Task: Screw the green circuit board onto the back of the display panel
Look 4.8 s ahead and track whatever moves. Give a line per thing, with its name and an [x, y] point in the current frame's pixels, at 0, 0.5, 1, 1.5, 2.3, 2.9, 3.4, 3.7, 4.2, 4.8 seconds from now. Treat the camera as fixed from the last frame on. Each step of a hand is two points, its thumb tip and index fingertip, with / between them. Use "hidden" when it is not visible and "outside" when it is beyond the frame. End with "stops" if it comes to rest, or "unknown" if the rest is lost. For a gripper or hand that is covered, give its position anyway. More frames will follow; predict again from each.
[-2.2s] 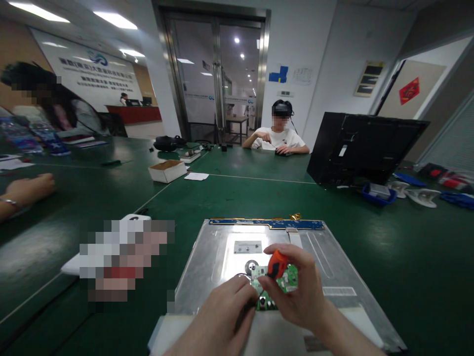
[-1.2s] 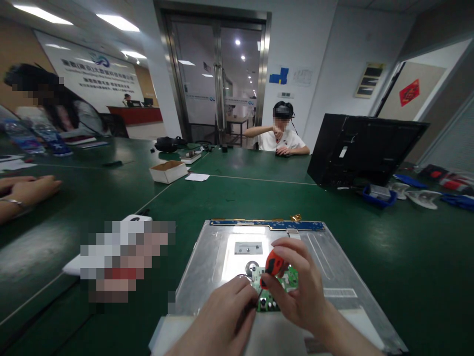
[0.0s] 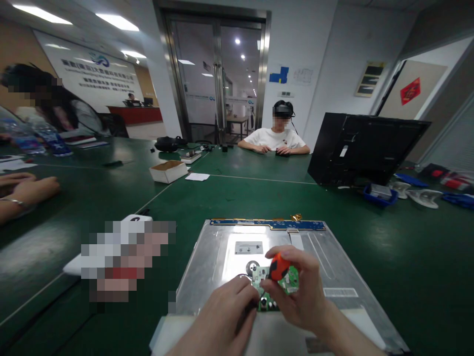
right hand: [273, 279]/[280, 256] [276, 276]/[274, 251] [272, 279]/[283, 256] [279, 274]/[271, 247] [278, 272]/[269, 248] [274, 277]/[282, 253] [275, 276]/[274, 248] [272, 277]/[277, 253] [278, 274]/[271, 247] [273, 281]/[281, 255]

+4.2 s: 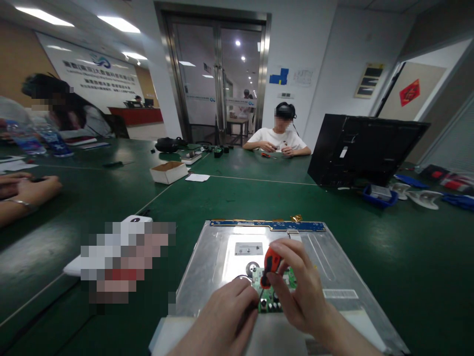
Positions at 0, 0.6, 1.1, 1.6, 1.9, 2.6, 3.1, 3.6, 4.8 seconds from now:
orange and black screwdriver: [269, 268] [277, 272] [271, 273] [271, 274] [274, 273] [278, 274] [274, 274] [274, 275] [269, 275]
right hand: [277, 275]/[271, 248] [273, 282]/[281, 256] [279, 284]/[275, 252] [280, 285]/[276, 255] [274, 284]/[275, 256] [279, 286]/[285, 255] [278, 287]/[280, 257] [273, 287]/[279, 254] [278, 285]/[270, 260]

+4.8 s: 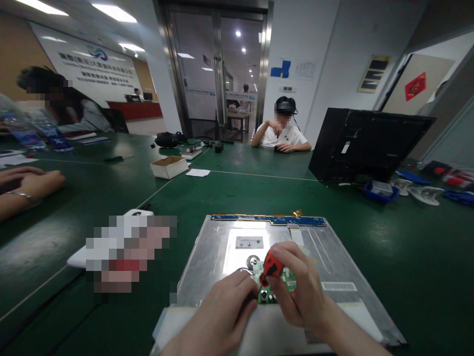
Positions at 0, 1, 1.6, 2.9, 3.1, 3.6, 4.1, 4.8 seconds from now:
orange and black screwdriver: [270, 268] [281, 260] [326, 246] [312, 217] [313, 223] stops
left hand: [253, 302]/[263, 302] [250, 306]/[261, 300] [249, 245]/[250, 243] [281, 250]/[285, 250] [288, 257]/[290, 258] [290, 260]/[293, 264] [284, 259]/[293, 265] [285, 257]/[292, 263]
right hand: [279, 277]/[271, 253] [285, 266]/[293, 240] [329, 234]/[330, 232] [317, 204]/[316, 204] [318, 208]/[317, 208] stops

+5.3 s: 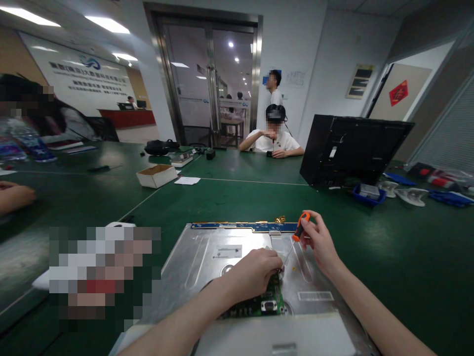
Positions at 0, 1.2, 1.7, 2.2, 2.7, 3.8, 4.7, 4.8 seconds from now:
orange and black screwdriver: [298, 232] [299, 232] [301, 233] [296, 238] [297, 240] [292, 241] stops
right hand: [301, 218]/[303, 216] [301, 218]/[305, 215] [303, 226]/[311, 213] [298, 237]/[304, 218] [297, 239]/[303, 220] [293, 241]/[297, 220] [289, 242]/[290, 219] [289, 241]/[289, 219]

